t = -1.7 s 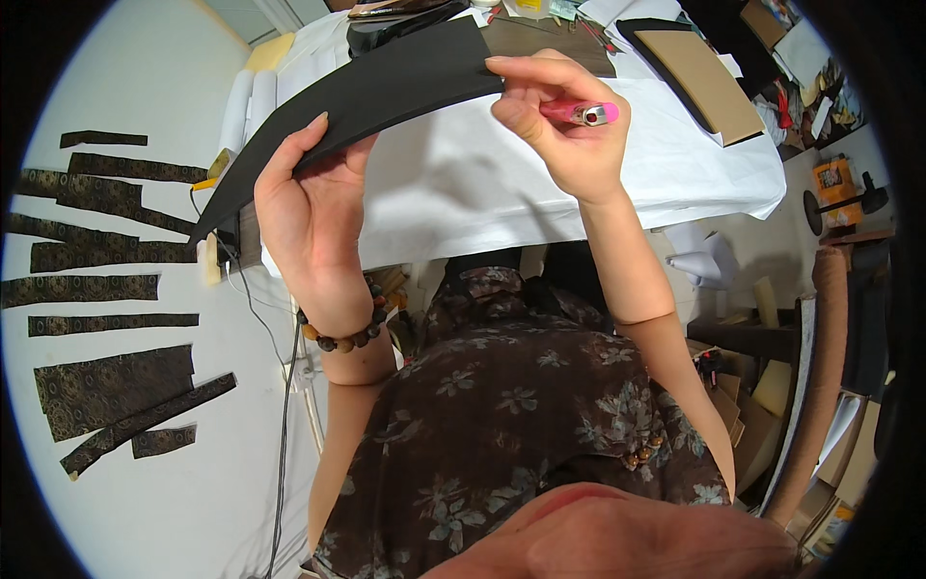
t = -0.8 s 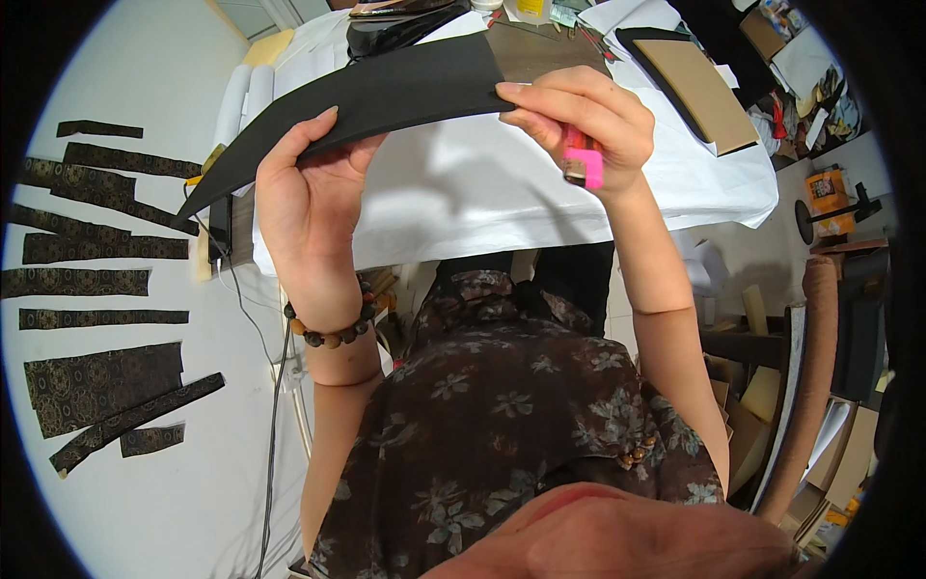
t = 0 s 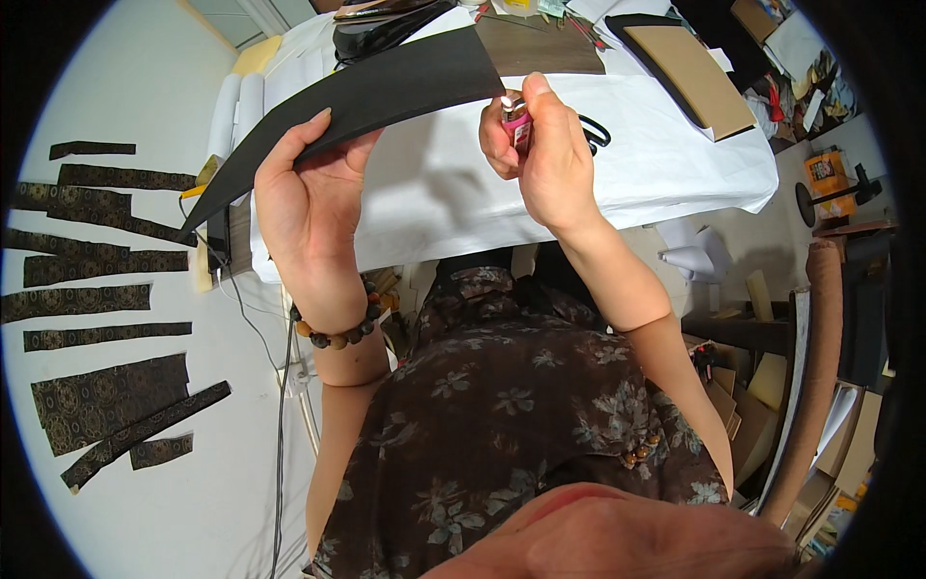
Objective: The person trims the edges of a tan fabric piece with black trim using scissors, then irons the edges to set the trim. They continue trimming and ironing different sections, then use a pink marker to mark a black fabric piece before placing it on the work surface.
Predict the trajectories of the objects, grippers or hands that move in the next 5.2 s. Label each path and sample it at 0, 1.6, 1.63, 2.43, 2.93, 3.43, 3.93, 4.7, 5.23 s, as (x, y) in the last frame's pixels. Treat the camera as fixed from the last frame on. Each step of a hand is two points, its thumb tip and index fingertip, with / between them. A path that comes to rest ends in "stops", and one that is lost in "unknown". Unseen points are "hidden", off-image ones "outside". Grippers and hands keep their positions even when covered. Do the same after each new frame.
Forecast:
stiff black square panel: (365, 94) (378, 95) (382, 92) (414, 63) (386, 64) (394, 69) (415, 67) (414, 71) (432, 92)
pink lighter: (517, 123) (582, 125) (580, 129) (455, 170) (562, 105) (561, 105) (584, 74) (567, 114) (585, 175)
left hand: (314, 118)/(324, 99) (327, 115)/(345, 95) (329, 114)/(346, 94) (366, 98)/(370, 80) (294, 112)/(291, 85) (300, 114)/(297, 88) (312, 110)/(313, 89) (318, 110)/(318, 86) (326, 148)/(328, 114)
right hand: (538, 76)/(505, 146) (493, 106)/(498, 73) (490, 106)/(496, 76) (441, 135)/(426, 112) (578, 65)/(557, 128) (575, 62)/(551, 125) (563, 74)/(491, 74) (571, 70)/(554, 102) (526, 171)/(543, 116)

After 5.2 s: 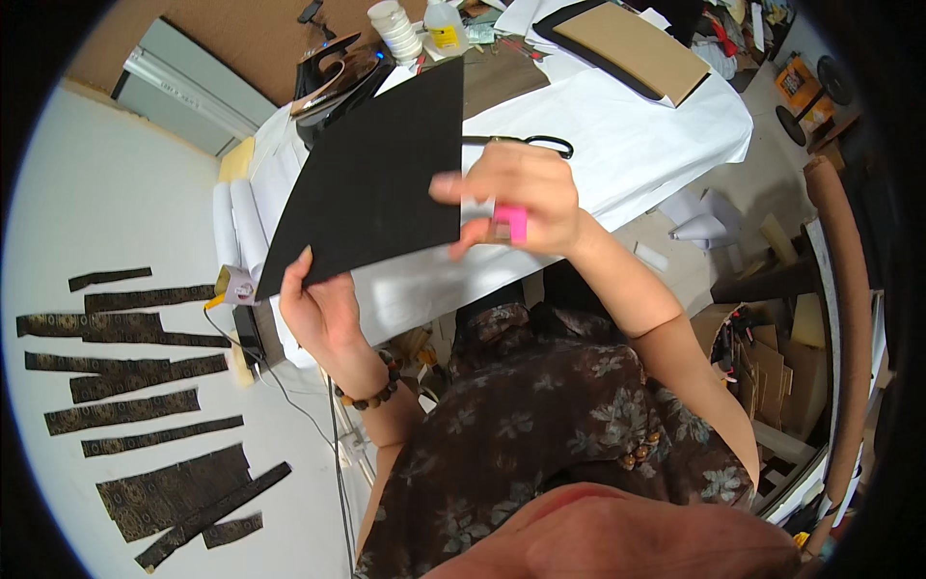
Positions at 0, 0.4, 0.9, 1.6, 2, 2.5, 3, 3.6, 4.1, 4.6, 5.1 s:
stiff black square panel: (376, 177) (378, 175) (740, 128) hidden hidden hidden hidden hidden hidden hidden hidden
pink lighter: (508, 221) (572, 113) (603, 60) stops
black scissors: (518, 142) (518, 142) (518, 142) (518, 142) (518, 142) (518, 142) (518, 142) (518, 142) (557, 96) (626, 84) (626, 84)
tan square sheet: (634, 48) (634, 48) (634, 48) (634, 48) (634, 48) (616, 25) (633, 25) (412, 230) (422, 218) (459, 166) (459, 166)
black fabric sheet with white paper backing: (593, 58) (593, 58) (593, 58) (593, 58) (593, 58) (570, 36) (587, 75) (459, 320) (480, 299) (488, 256) (488, 256)
left hand: (303, 255)/(297, 223) (330, 279)/(320, 242) (534, 191)/(534, 159) (529, 205)/(542, 197) (546, 105)/(555, 107) (611, 54)/(605, 57) (510, 32)/(533, 31) (349, 317)/(342, 302) (368, 291)/(358, 270) (372, 212)/(344, 199) (390, 260)/(373, 252)
right hand: (457, 236)/(449, 184) (534, 102)/(544, 96) (785, 203)/(784, 207) (774, 120)/(769, 119) (661, 63)/(688, 66) (682, 61)/(680, 73) (709, 73)/(705, 69) (492, 182)/(497, 182) (582, 114)/(580, 98) (540, 182)/(542, 164) (467, 255)/(464, 237)

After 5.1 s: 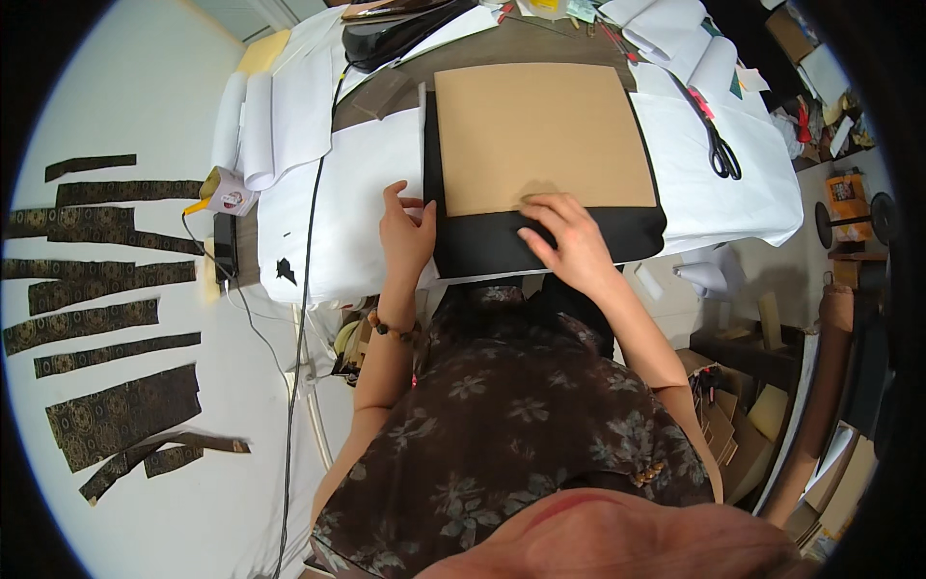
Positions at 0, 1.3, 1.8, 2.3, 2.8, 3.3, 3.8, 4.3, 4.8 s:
tan square sheet: (543, 138) (539, 136) (541, 124) (380, 122) (352, 161) (366, 166) stops
black fabric sheet with white paper backing: (528, 236) (528, 236) (545, 235) (572, 173) (603, 152) (601, 155) (548, 149) (546, 166) (540, 164)
small black fabric scrap: (285, 269) (285, 269) (285, 269) (285, 269) (285, 269) (285, 269) (288, 268) (264, 317) hidden
left hand: (430, 204)/(412, 189) (477, 179)/(448, 157) (481, 130)/(478, 134) (314, 200)/(313, 195) (299, 224)/(302, 221) (334, 225)/(307, 228) (301, 262)/(285, 263) (260, 304)/(253, 302) (361, 383)/(359, 383)
right hand: (529, 232)/(532, 213) (619, 167)/(645, 156) (645, 161)/(650, 157) (635, 168)/(644, 157) (580, 181)/(592, 162) (572, 200)/(593, 149) (548, 211)/(556, 161) (543, 205)/(549, 178) (539, 202)/(544, 181)

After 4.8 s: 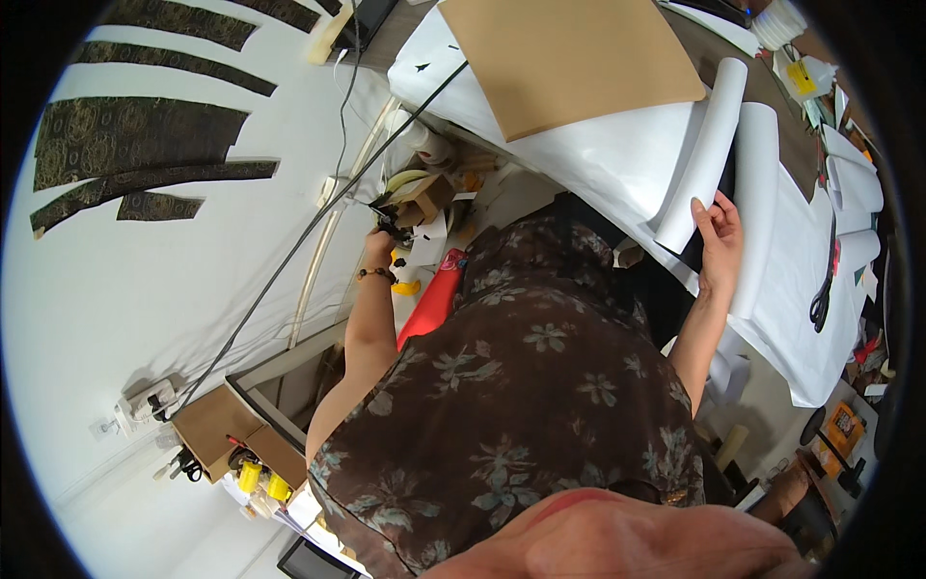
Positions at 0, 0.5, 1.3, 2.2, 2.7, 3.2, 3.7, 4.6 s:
left hand: (393, 228)/(390, 227) (394, 236)/(389, 231) (672, 179)/(666, 158) (675, 190)/(672, 179) (671, 186)/(668, 174) (671, 188)/(666, 171) (673, 187)/(667, 172) (670, 188)/(670, 178)
right hand: (695, 201)/(707, 190) (692, 198)/(699, 194) (679, 207)/(679, 193) (676, 207)/(677, 203) stops

